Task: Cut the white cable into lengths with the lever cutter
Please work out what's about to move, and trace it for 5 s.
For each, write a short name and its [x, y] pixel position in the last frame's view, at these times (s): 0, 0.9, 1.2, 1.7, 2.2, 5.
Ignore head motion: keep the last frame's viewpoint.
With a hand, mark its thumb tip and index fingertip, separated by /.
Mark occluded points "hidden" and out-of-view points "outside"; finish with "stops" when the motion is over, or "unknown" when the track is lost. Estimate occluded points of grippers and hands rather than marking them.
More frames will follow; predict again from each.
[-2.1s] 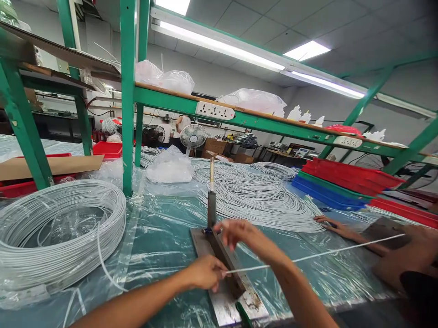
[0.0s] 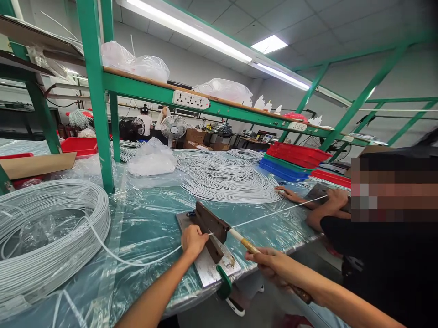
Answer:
cutter lever with blade: [240, 238] [238, 244] [234, 202] [198, 174] [193, 175] [193, 175]
white cable: [207, 235] [204, 232] [209, 245] [208, 255] [190, 207] [202, 245]
left hand: [205, 235]/[202, 239] [208, 233]/[197, 241] [216, 249]/[203, 254] [209, 260]/[199, 264] [194, 214]/[191, 226] [204, 254]/[202, 241]
right hand: [244, 253]/[249, 257] [254, 267]/[241, 249] [268, 184]/[244, 195] [196, 150]/[193, 155] [191, 191]/[188, 191] unknown

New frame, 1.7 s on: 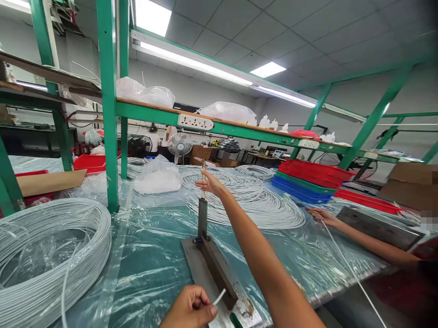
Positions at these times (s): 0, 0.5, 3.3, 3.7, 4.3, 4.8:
cutter lever with blade: [203, 196] [198, 198] [198, 198] [198, 198] [201, 196] [242, 240]
white cable: [217, 300] [194, 239] [209, 284] [212, 275] [216, 265] [212, 268]
left hand: [218, 308]/[207, 310] [197, 249]/[195, 262] [212, 298]/[210, 279] unknown
right hand: [202, 170]/[198, 175] [195, 216]/[192, 216] unknown

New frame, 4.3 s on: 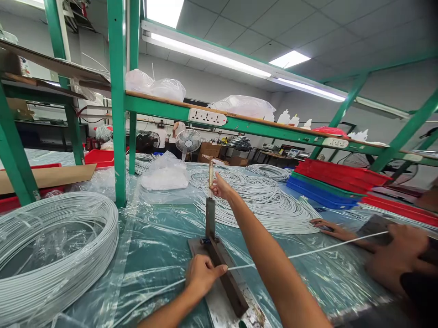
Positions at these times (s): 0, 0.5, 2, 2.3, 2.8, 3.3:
cutter lever with blade: [211, 195] [258, 246] [263, 284] [248, 221] [210, 195] [208, 197]
white cable: [226, 269] [221, 271] [217, 271] [224, 288] [211, 271] [180, 237]
left hand: [223, 266]/[214, 276] [217, 269]/[211, 276] [217, 263]/[202, 274] [226, 286]/[216, 297] [206, 276]/[207, 304] [183, 245]/[189, 267]
right hand: [214, 173]/[207, 182] [269, 237]/[266, 242] [298, 303]/[273, 284] [299, 195]/[255, 204] [219, 166]/[210, 172] [206, 210]/[199, 210]

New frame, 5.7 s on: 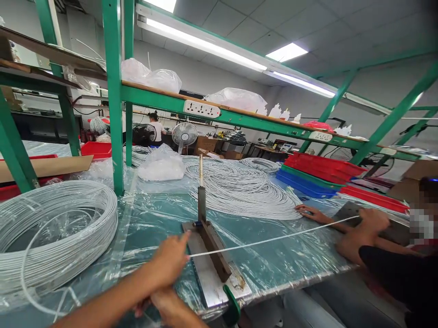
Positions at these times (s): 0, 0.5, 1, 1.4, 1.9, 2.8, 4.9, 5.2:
cutter lever with blade: [201, 185] [201, 185] [202, 184] [225, 194] [248, 253] [246, 260] [242, 230] [219, 188]
white cable: [190, 256] [213, 257] [213, 253] [215, 250] [214, 250] [214, 251] [209, 245] [208, 253]
left hand: [187, 258]/[190, 237] [212, 259]/[214, 266] [208, 253]/[209, 254] [210, 250]/[207, 254] [210, 250]/[207, 254] [210, 250]/[207, 255] [209, 242]/[205, 257] [206, 249]/[204, 267]

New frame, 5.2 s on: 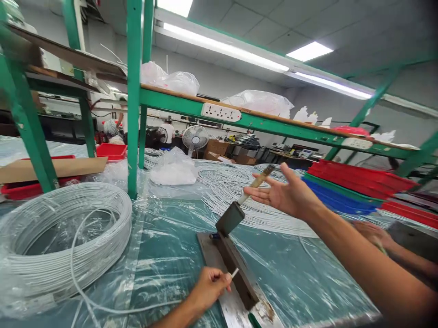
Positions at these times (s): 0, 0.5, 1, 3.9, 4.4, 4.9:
cutter lever with blade: [243, 200] [229, 195] [219, 191] [219, 191] [219, 191] hidden
white cable: [233, 274] [214, 258] [163, 208] [235, 276] [235, 270] [236, 262]
left hand: [231, 271]/[227, 290] [210, 260]/[211, 278] [167, 205]/[172, 223] [236, 280]/[235, 273] [229, 269]/[235, 272] [230, 262]/[227, 267]

